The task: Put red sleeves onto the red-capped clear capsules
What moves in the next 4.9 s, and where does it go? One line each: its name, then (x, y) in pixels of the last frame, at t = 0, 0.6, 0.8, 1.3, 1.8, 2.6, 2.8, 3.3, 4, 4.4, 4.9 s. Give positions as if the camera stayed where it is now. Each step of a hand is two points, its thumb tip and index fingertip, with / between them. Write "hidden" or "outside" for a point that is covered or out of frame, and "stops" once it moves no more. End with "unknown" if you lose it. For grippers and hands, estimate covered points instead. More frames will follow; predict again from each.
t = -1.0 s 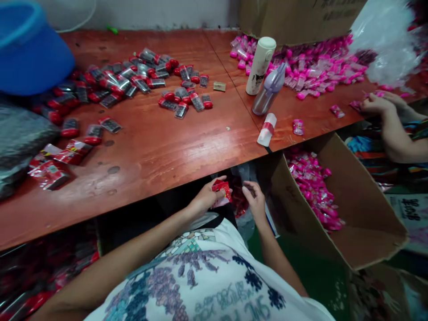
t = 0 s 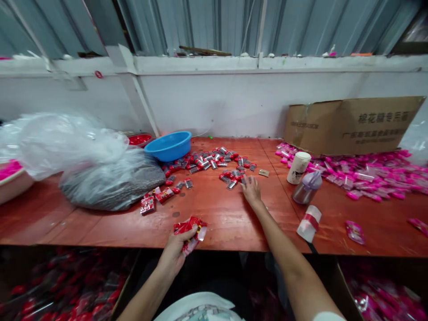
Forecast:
stack of red printed sleeves: (191, 232) (178, 222) (175, 219) (163, 211) (159, 206) (161, 205) (160, 204) (163, 205) (168, 209) (167, 211) (174, 217)
red-capped clear capsule: hidden (224, 208) (197, 214) (179, 205) (177, 206) (174, 210) (174, 210) (176, 210) (179, 209) (179, 209) (185, 214)
left hand: (198, 229)/(194, 222) (181, 214)/(178, 213) (179, 211)/(175, 210) (171, 204)/(168, 205) (168, 200)/(168, 200) (171, 205)/(170, 203) (170, 207)/(168, 203) (174, 210)/(173, 207) (178, 212)/(178, 210) (178, 212)/(179, 212) (184, 218)/(185, 215)
right hand: (242, 185)/(241, 178) (225, 214)/(222, 206) (202, 221)/(201, 212) (184, 214)/(185, 207) (183, 215)/(181, 208) (181, 219)/(179, 209) (179, 221)/(181, 208) (180, 219)/(186, 207) (181, 217)/(187, 208) (179, 221)/(183, 206) (189, 221)/(191, 216)

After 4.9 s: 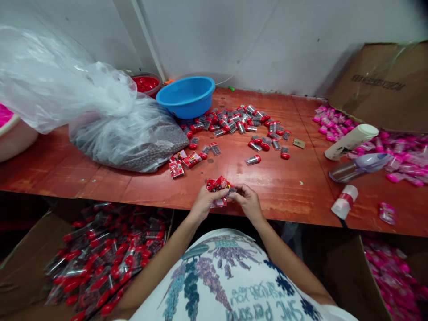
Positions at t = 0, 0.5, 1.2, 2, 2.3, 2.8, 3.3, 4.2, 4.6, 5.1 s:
stack of red printed sleeves: (215, 188) (218, 186) (208, 183) (207, 183) (206, 183) (201, 184) (197, 183) (200, 185) (199, 183) (198, 182)
red-capped clear capsule: (227, 186) (255, 191) stops
red-capped clear capsule: (253, 160) (253, 160) (237, 161) (226, 179) (225, 180) (220, 184) (217, 185) stops
left hand: (228, 191)/(225, 187) (228, 188)/(224, 183) (209, 176)/(208, 175) (210, 175)/(209, 173) (210, 174)/(208, 173) (206, 175)/(204, 174) stops
right hand: (231, 193)/(231, 187) (232, 190)/(232, 179) (237, 165)/(235, 159) (224, 184)/(225, 170) (224, 183)/(227, 169) (219, 188)/(222, 173) (217, 190)/(220, 176) (222, 190)/(222, 176) (223, 190)/(225, 175) (221, 192)/(221, 178)

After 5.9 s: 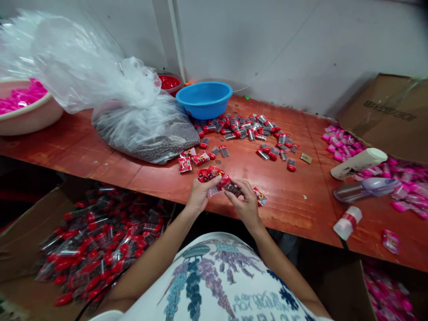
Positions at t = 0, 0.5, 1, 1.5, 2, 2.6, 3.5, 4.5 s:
stack of red printed sleeves: (210, 177) (212, 178) (214, 178) (212, 177) (214, 183) (226, 186) (220, 180) (218, 180)
red-capped clear capsule: (231, 185) (232, 187) (234, 186) (231, 185) (230, 187) (252, 189) (249, 187) (249, 187)
red-capped clear capsule: (292, 165) (292, 165) (292, 165) (292, 165) (292, 165) (292, 165) (278, 174) (236, 184)
left hand: (222, 177)/(218, 173) (225, 183)/(219, 168) (228, 185)/(222, 181) (229, 183)/(222, 179) (228, 186)/(223, 178) (235, 187)/(230, 180) (224, 174)/(224, 173) (224, 174)/(222, 173)
right hand: (228, 193)/(230, 180) (228, 193)/(231, 182) (230, 192)/(231, 184) (229, 194)/(232, 177) (229, 196)/(232, 182) (249, 193)/(251, 184) (283, 173)/(278, 170) (240, 189)/(236, 184)

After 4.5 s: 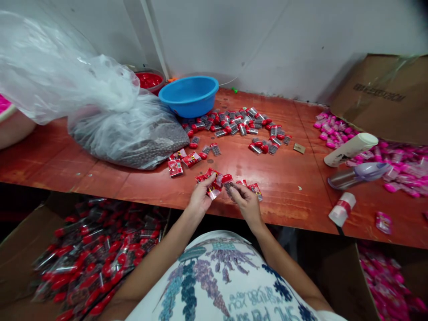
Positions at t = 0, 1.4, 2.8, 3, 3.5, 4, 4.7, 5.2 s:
stack of red printed sleeves: (210, 182) (212, 179) (213, 179) (212, 178) (213, 178) (216, 180) (219, 185) (218, 189)
red-capped clear capsule: (229, 184) (228, 186) (227, 189) (228, 189) (228, 190) (229, 191) (232, 186) (251, 183)
left hand: (215, 175)/(213, 174) (225, 179)/(220, 177) (228, 184)/(220, 182) (227, 184)/(220, 184) (227, 185)/(220, 183) (230, 187)/(224, 188) (232, 189)/(226, 185) (226, 187)/(224, 181)
right hand: (233, 190)/(228, 184) (232, 193)/(228, 187) (232, 193)/(227, 191) (232, 193)/(227, 190) (233, 193)/(228, 189) (235, 195)/(230, 190) (233, 196)/(233, 180) (254, 190)/(254, 182)

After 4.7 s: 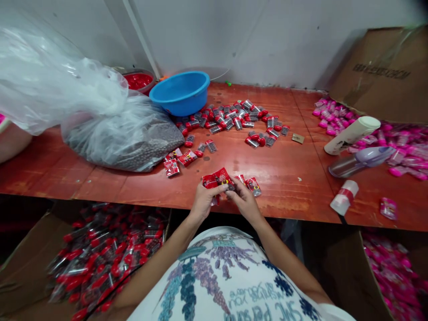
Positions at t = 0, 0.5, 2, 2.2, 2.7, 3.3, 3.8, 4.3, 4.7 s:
stack of red printed sleeves: (213, 183) (214, 187) (186, 183) (188, 183) (201, 181) (201, 176) (205, 174) (213, 178) (219, 187)
red-capped clear capsule: (228, 183) (248, 178) (251, 172) stops
red-capped clear capsule: (211, 146) (211, 146) (207, 148) (215, 159) (215, 177) (218, 182) (219, 181) (225, 183) (237, 180)
left hand: (227, 185)/(221, 182) (221, 184)/(220, 177) (187, 177)/(186, 174) (187, 174)/(187, 172) (204, 171)/(204, 171) (214, 177)/(210, 175) (218, 177)/(210, 174) (225, 182)/(218, 178) (231, 187)/(228, 180)
right hand: (229, 193)/(228, 176) (251, 185)/(251, 176) (210, 153)/(208, 147) (218, 164)/(216, 159) (219, 184)/(217, 175) (221, 187)/(218, 178) (222, 188)/(223, 180) (225, 192)/(224, 181) (242, 189)/(243, 184)

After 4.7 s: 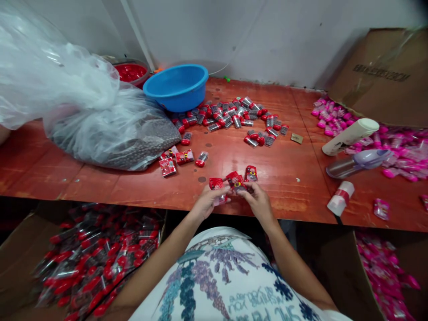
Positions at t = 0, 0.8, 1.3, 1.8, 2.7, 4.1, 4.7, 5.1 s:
stack of red printed sleeves: (218, 189) (185, 187) (176, 189) (187, 186) (194, 181) (199, 178) (202, 179) (204, 179)
red-capped clear capsule: (201, 160) (201, 160) (201, 166) (202, 185) (212, 185) (217, 188) (217, 185) (220, 186)
left hand: (230, 189)/(227, 182) (192, 182)/(190, 182) (181, 179)/(179, 180) (192, 174)/(190, 176) (208, 180)/(205, 177) (214, 184)/(210, 179) (217, 184)/(215, 181) (220, 186)/(216, 182)
right hand: (242, 191)/(242, 186) (198, 185)/(197, 174) (205, 166)/(198, 162) (206, 190)/(202, 186) (215, 190)/(210, 182) (221, 189)/(220, 183) (222, 188)/(221, 181) (223, 194)/(222, 180)

